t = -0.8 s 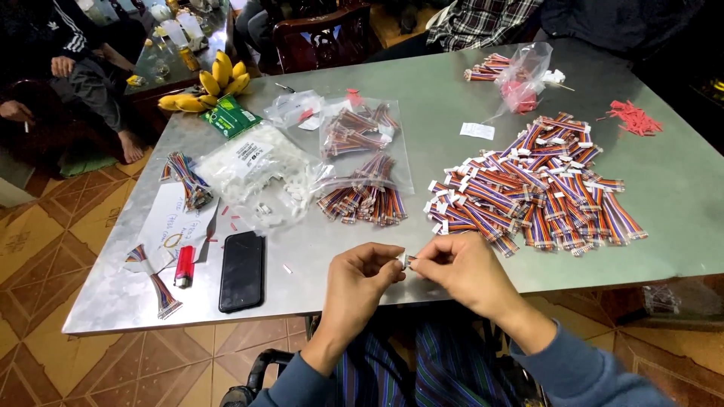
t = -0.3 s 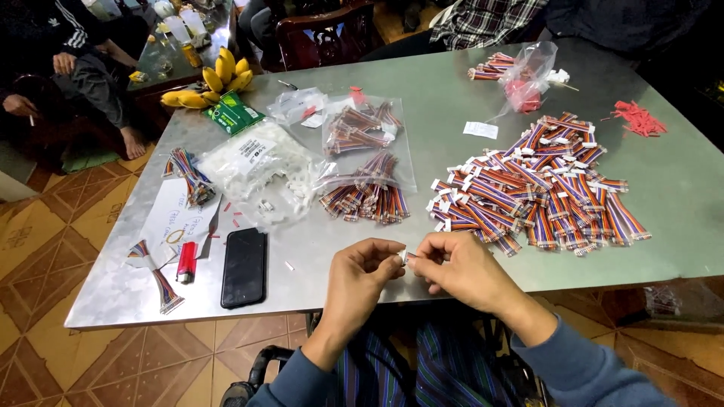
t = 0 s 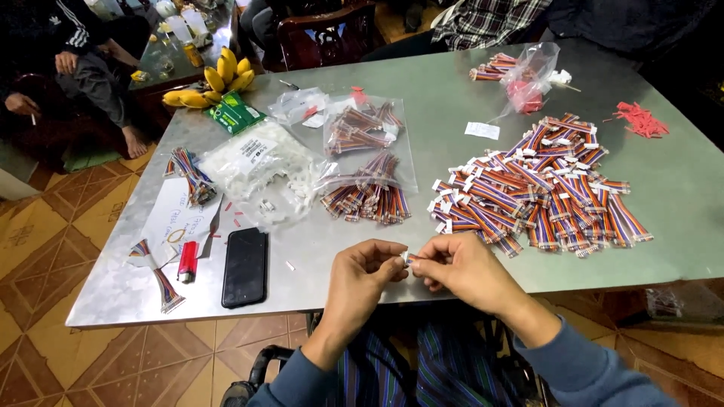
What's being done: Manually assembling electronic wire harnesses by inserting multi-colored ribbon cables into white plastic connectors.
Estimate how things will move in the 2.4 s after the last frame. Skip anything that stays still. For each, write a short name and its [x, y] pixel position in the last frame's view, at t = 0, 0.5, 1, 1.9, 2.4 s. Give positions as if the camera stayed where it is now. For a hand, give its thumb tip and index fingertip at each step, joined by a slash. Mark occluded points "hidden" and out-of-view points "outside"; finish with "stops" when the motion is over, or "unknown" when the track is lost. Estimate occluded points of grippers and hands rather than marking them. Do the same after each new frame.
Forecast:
left hand: [404, 263]/[407, 250] [402, 258]/[406, 253] [396, 248]/[403, 261] [394, 247]/[397, 265] [398, 248]/[398, 266]

